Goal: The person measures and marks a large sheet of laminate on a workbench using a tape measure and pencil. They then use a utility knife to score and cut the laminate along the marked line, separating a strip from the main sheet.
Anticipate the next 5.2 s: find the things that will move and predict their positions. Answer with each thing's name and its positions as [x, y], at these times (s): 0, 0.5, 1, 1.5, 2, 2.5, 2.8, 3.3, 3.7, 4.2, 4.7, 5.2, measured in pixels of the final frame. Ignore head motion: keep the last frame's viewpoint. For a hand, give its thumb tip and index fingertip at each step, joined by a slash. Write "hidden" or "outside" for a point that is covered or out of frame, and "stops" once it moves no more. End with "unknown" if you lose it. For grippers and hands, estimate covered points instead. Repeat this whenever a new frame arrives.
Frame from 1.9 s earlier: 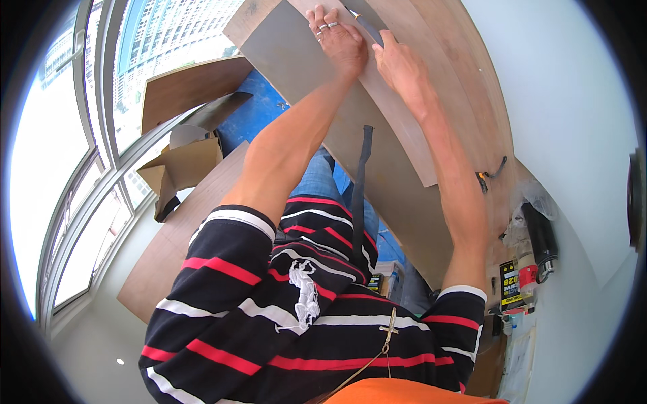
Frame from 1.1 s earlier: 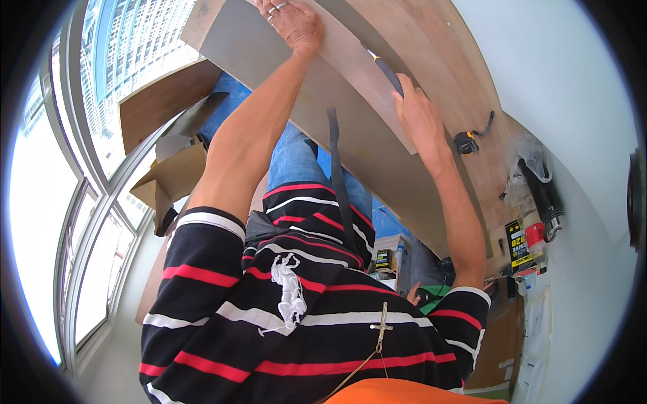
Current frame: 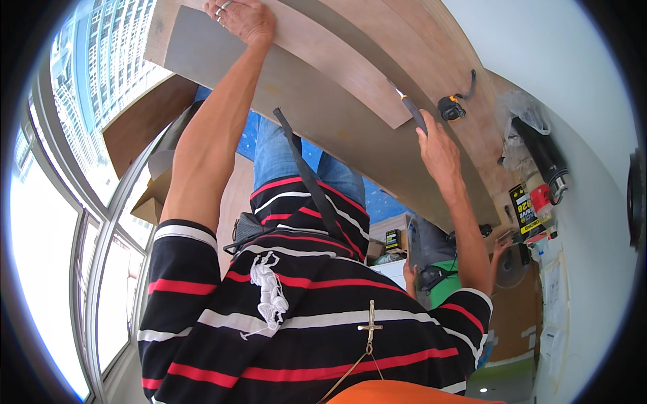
light plywood strip: [311, 42] [314, 45] [315, 42] [307, 40] [305, 37] [305, 38] [302, 35] [309, 40] [307, 42] [304, 37] [298, 41] [307, 39]
black and orange utility knife: [412, 109] [429, 131] [430, 125] outside outside outside outside outside [285, 1] [298, 1] outside [440, 57]
left hand: outside outside outside [250, 1]/outside [255, 1]/outside outside outside outside outside outside outside outside
right hand: [420, 131]/[424, 112] [434, 150]/[439, 132] [431, 140]/[435, 121] outside outside outside outside outside [302, 18]/[315, 11] [315, 18]/[321, 9] outside [418, 75]/[446, 62]

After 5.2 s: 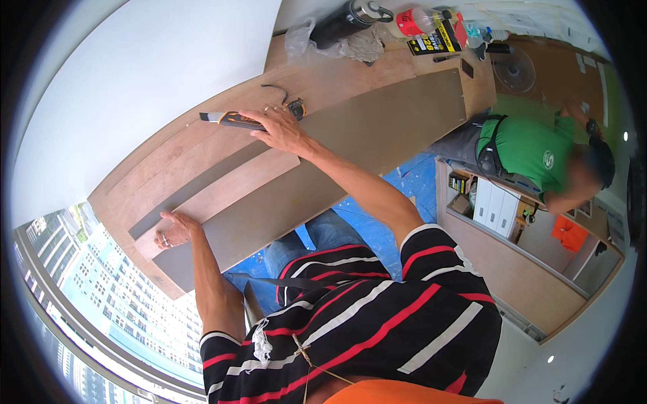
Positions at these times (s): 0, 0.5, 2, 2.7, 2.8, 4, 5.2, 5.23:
light plywood strip: [218, 194] [214, 189] [233, 199] [207, 194] [207, 195] [216, 191] [219, 197] [219, 197]
black and orange utility knife: [235, 120] [363, 140] [365, 68] stops
left hand: [164, 214]/[159, 232] [154, 217]/[149, 230] [224, 200]/[217, 221] [153, 237]/[139, 252] [154, 239]/[140, 252] [159, 243]/[141, 253] [156, 247]/[141, 257] [156, 247]/[141, 257]
right hand: [254, 135]/[245, 113] [358, 154]/[364, 137] [295, 191]/[273, 177] [274, 169]/[246, 167] [276, 169]/[247, 168] [300, 156]/[285, 130] [302, 162]/[289, 136] [302, 162]/[289, 136]

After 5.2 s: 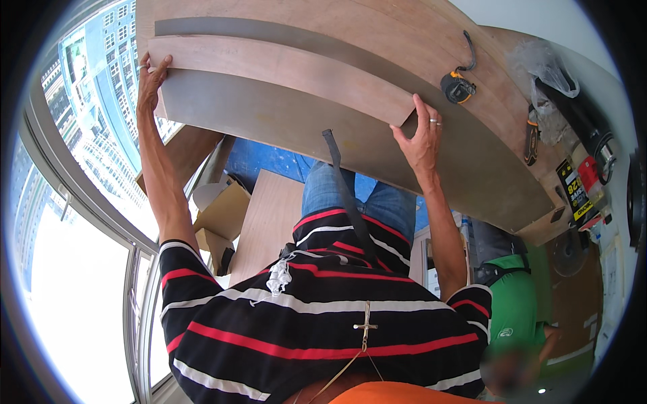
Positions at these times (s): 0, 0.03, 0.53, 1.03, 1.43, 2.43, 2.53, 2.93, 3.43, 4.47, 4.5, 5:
light plywood strip: [283, 66] [283, 65] [286, 60] [293, 56] [276, 53] [304, 56] [299, 54] [286, 51] [286, 58] [455, 145] stops
yellow pencil: hidden hidden hidden [554, 369] [184, 15] [303, 34] [363, 61] [450, 128] [409, 119] [509, 192] stops
left hand: [171, 57]/[152, 54] [171, 57]/[152, 54] [177, 55]/[150, 49] [209, 49]/[170, 43] [229, 47]/[172, 40] [228, 44]/[173, 35] [226, 46]/[172, 36] [212, 47]/[169, 40] [169, 46]/[146, 45] [369, 107]/[315, 82] stops
right hand: [396, 125]/[417, 95] [396, 125]/[417, 95] [413, 125]/[441, 87] unknown

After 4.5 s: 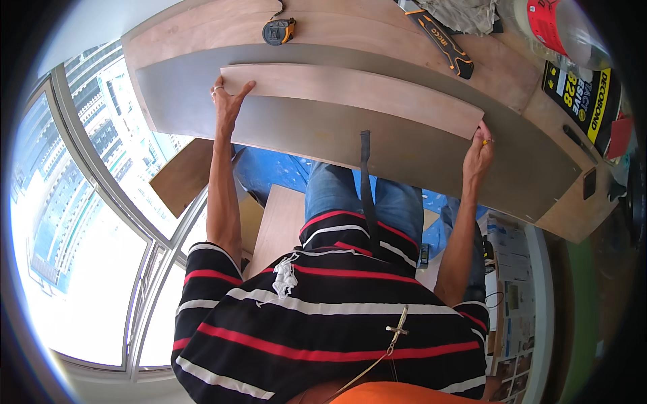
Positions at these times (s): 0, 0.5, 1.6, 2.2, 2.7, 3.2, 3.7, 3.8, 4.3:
light plywood strip: [358, 89] [357, 88] [358, 88] [355, 82] [354, 80] [346, 81] [357, 81] [360, 82] [350, 82]
yellow pencil: [486, 142] [486, 143] [486, 145] [488, 143] [490, 143] [357, 66] [268, 56] [288, 56] [446, 88]
left hand: [255, 83]/[221, 79] [254, 84]/[222, 79] [256, 81]/[223, 76] [256, 80]/[224, 73] [257, 79]/[224, 72] [316, 84]/[273, 64] [315, 84]/[281, 62] [318, 85]/[277, 62] [319, 87]/[271, 65]
right hand: [479, 133]/[479, 122] [480, 133]/[480, 121] [482, 136]/[482, 125] [483, 135]/[483, 123] [485, 134]/[483, 123] [357, 63]/[353, 62] [261, 57]/[266, 55] [282, 57]/[288, 54] [439, 84]/[438, 83]

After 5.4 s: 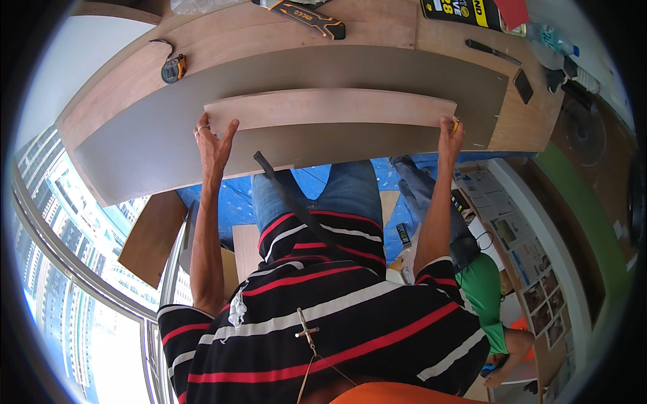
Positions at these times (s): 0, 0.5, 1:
light plywood strip: [332, 106] [381, 91] [385, 89]
yellow pencil: [456, 126] [475, 110] [477, 108]
left hand: [235, 121]/[204, 116] [281, 100]/[245, 98] [281, 99]/[248, 97]
right hand: [442, 118]/[449, 117] [464, 102]/[469, 102] [466, 101]/[472, 100]

